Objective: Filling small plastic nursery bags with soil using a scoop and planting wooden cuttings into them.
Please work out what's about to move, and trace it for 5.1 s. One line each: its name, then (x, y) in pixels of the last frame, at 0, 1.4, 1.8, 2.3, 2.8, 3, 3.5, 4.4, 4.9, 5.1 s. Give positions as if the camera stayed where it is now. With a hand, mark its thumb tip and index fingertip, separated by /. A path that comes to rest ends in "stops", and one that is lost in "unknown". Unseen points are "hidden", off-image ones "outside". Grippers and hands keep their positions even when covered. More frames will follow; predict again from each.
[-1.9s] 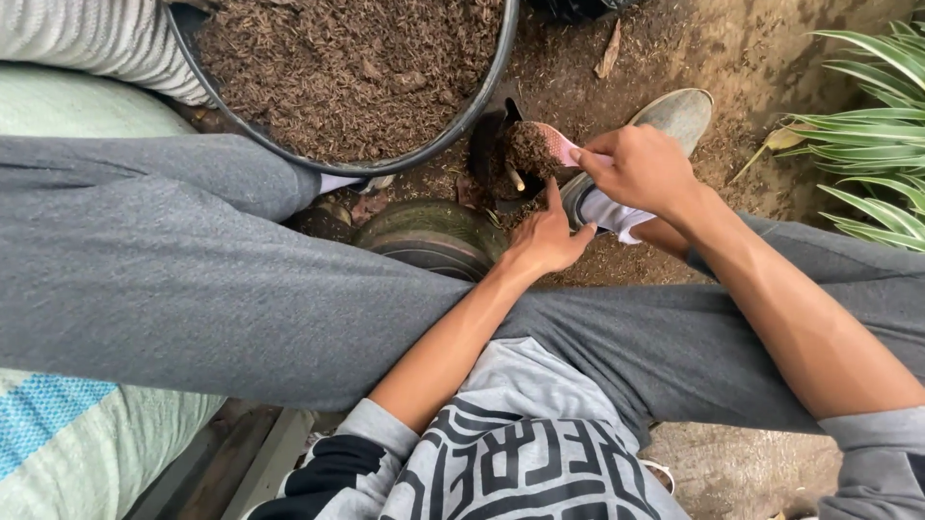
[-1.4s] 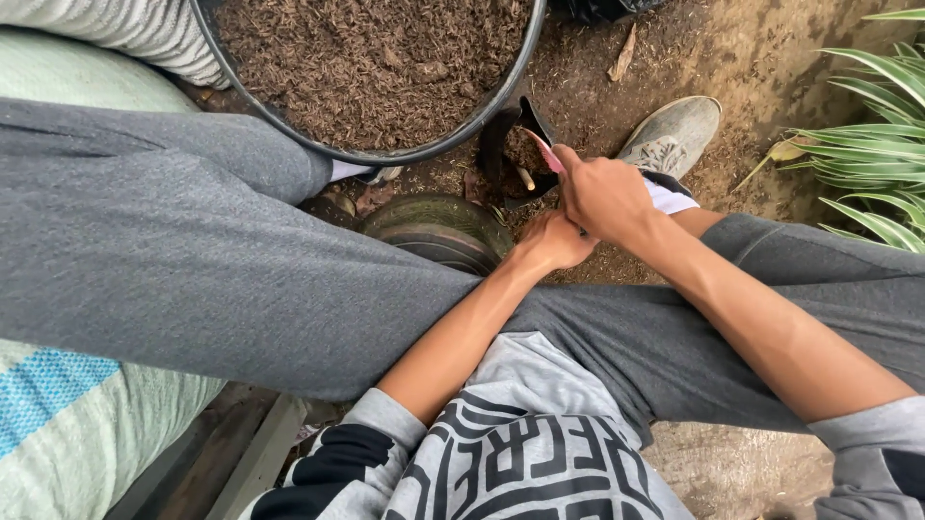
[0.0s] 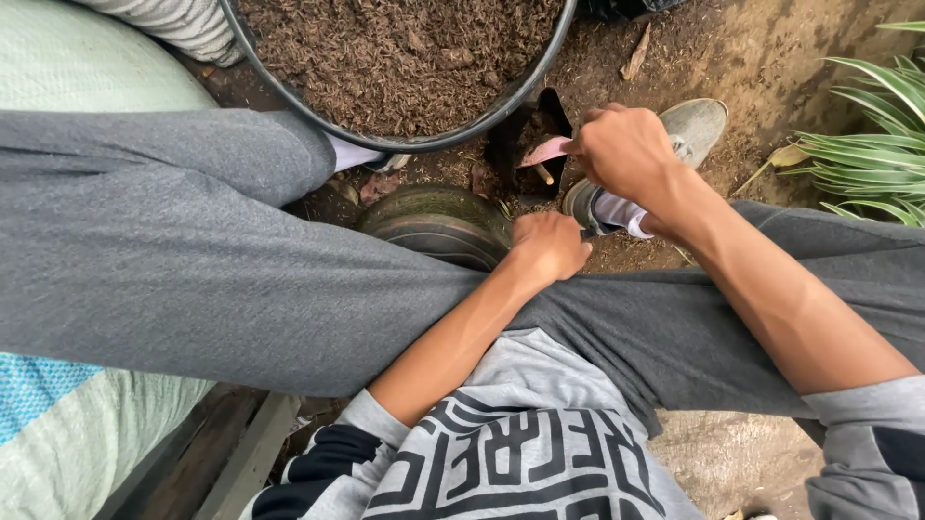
pink plastic scoop: (549, 150) (560, 166) (572, 164) (555, 144) (550, 148) (560, 141) (580, 54) (468, 48) stops
small black nursery bag: (525, 144) (540, 149) (538, 149) (537, 151) (539, 151) (539, 152) (539, 148) (547, 158) stops
left hand: (589, 252)/(557, 231) (505, 165)/(500, 126) (504, 171)/(499, 127) (498, 129)/(490, 134) (512, 116)/(498, 140) (504, 112)/(487, 136) (480, 130)/(473, 141) (521, 119)/(519, 132) (512, 119)/(498, 124) (509, 122)/(509, 136)
right hand: (587, 160)/(586, 160) (575, 179)/(595, 184) (593, 182)/(613, 179) (604, 160)/(611, 161) (600, 159)/(606, 156) (604, 144)/(614, 153) (614, 113)/(603, 85) (649, 112)/(640, 134) (612, 115)/(602, 137) (625, 93)/(622, 99)

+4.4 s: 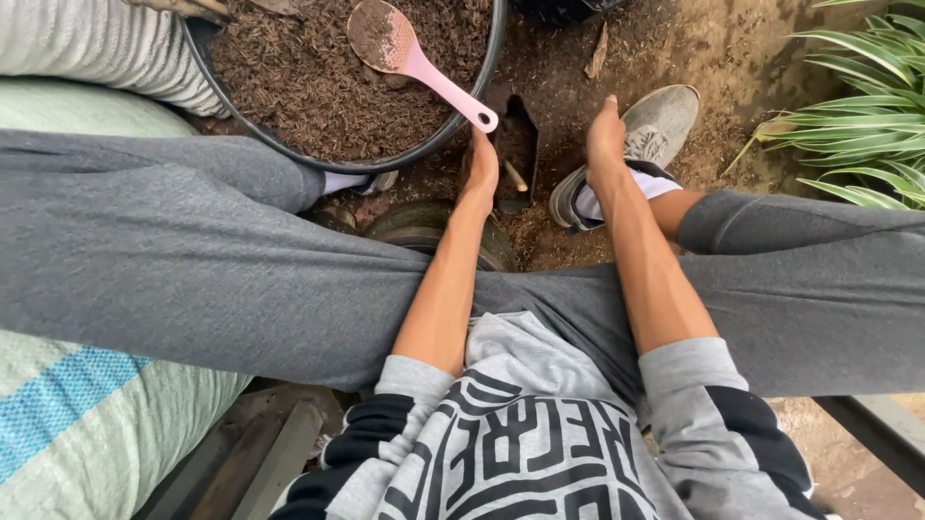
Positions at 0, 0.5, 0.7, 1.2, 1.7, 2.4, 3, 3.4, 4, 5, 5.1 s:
small black nursery bag: (515, 155) (515, 153) (514, 155) (511, 154) (510, 151) (510, 161) (514, 159) (514, 157) (519, 153) (512, 128) (514, 131)
left hand: (477, 120)/(485, 134) (474, 122)/(467, 130) (470, 125)/(479, 139) (457, 128)/(462, 144) (440, 155)/(475, 177) (451, 143)/(485, 170) (468, 139)/(498, 165) (479, 137)/(500, 151) (498, 90)/(475, 97) (473, 101)/(474, 129) (471, 102)/(470, 131)
right hand: (612, 98)/(612, 121) (572, 106)/(572, 129) (575, 82)/(581, 89) (573, 104)/(543, 135) (563, 53)/(529, 74) (533, 82)/(531, 100) (594, 68)/(593, 90) (540, 87)/(537, 101) (568, 128)/(549, 170) (564, 76)/(591, 92) (538, 78)/(542, 105)

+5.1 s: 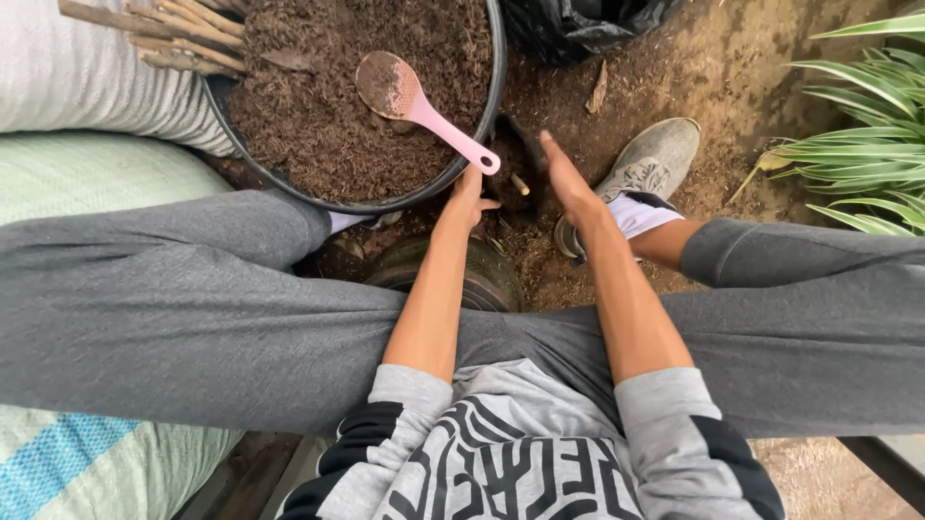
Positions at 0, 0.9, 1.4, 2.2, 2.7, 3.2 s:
left hand: (474, 141)/(474, 166) (506, 121)/(500, 125) (460, 174)/(506, 174) (469, 165)/(514, 162) (469, 163)/(510, 180) (458, 161)/(460, 174)
right hand: (537, 122)/(542, 143) (568, 75)/(531, 90) (516, 88)/(523, 107) (499, 105)/(528, 138) (502, 92)/(531, 128) (588, 107)/(568, 126)

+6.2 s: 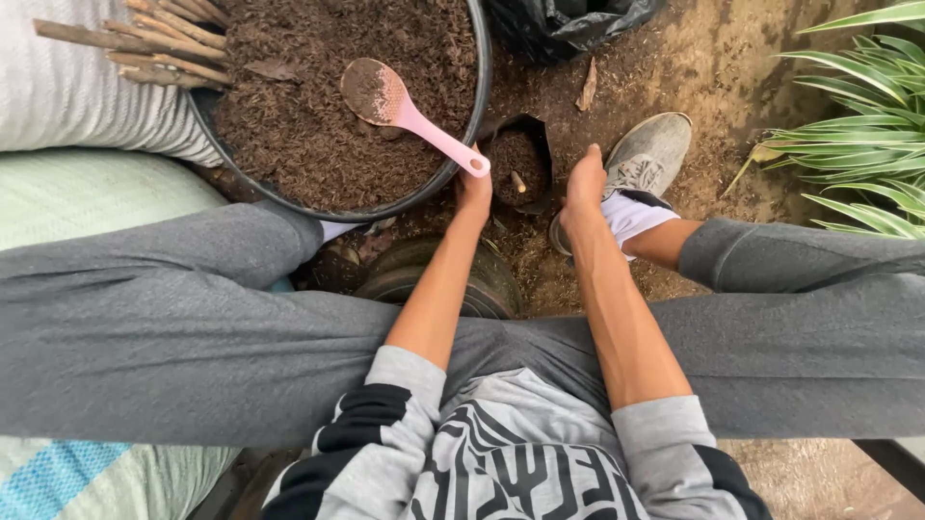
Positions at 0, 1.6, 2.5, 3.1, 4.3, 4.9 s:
pink plastic scoop: (405, 113) hidden (550, 173) (538, 179) (523, 159) (549, 178)
left hand: (471, 141)/(465, 150) (514, 203)/(485, 211) (521, 191)/(516, 199) (521, 189)/(515, 194) (513, 205)/(519, 195) (524, 189)/(525, 176)

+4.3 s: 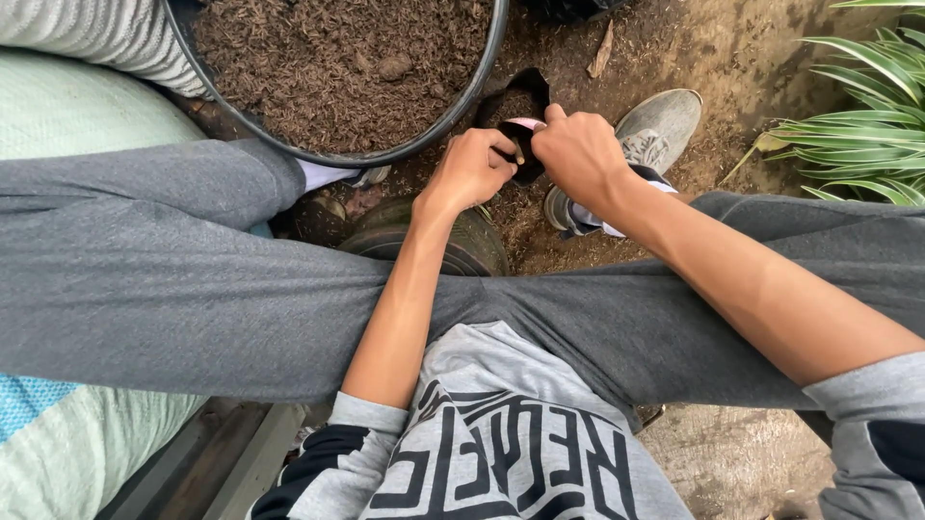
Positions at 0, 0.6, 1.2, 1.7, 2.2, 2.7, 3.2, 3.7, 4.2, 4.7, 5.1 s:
pink plastic scoop: (526, 126) (550, 148) (552, 139) (527, 99) (523, 139) (528, 121) (533, 125) (526, 123) (513, 122) (551, 128) (546, 149)
left hand: (513, 169)/(520, 160) (526, 153)/(528, 140) (533, 161)/(525, 146) (570, 219)/(519, 140) (580, 220)/(533, 158) (579, 230)/(538, 150) (576, 229)/(533, 153) (578, 227)/(533, 152) (576, 225)/(532, 150) (520, 211)/(492, 217) (504, 189)/(483, 160)
right hand: (553, 142)/(560, 149) (576, 156)/(586, 156) (565, 129)/(600, 143) (540, 84)/(573, 94) (535, 139)/(559, 137) (539, 104)/(569, 120) (556, 119)/(572, 138) (552, 109)/(566, 122) (547, 108)/(566, 129) (587, 123)/(602, 137) (565, 156)/(580, 157)

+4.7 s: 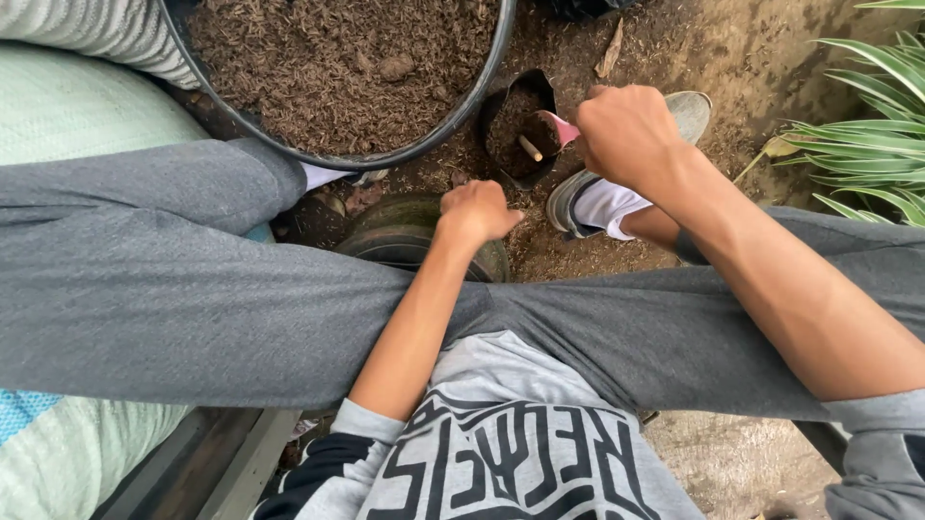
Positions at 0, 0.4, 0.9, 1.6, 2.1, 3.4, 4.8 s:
pink plastic scoop: (558, 130) (553, 150) (590, 126) (446, 102) stops
small black nursery bag: (519, 129) (520, 129) (524, 130) (529, 157) (530, 145) (537, 138) (529, 141)
left hand: (524, 217)/(496, 222) (508, 191)/(487, 161) (485, 159)/(477, 131) (486, 124)/(480, 135) (469, 134)/(474, 149) (543, 60)/(539, 71) (490, 85)/(498, 89)
right hand: (595, 129)/(611, 145) (571, 162)/(587, 163) (611, 121)/(607, 124) (451, 133)/(442, 113) (695, 97)/(681, 77) (600, 146)/(550, 171) (623, 122)/(579, 142)

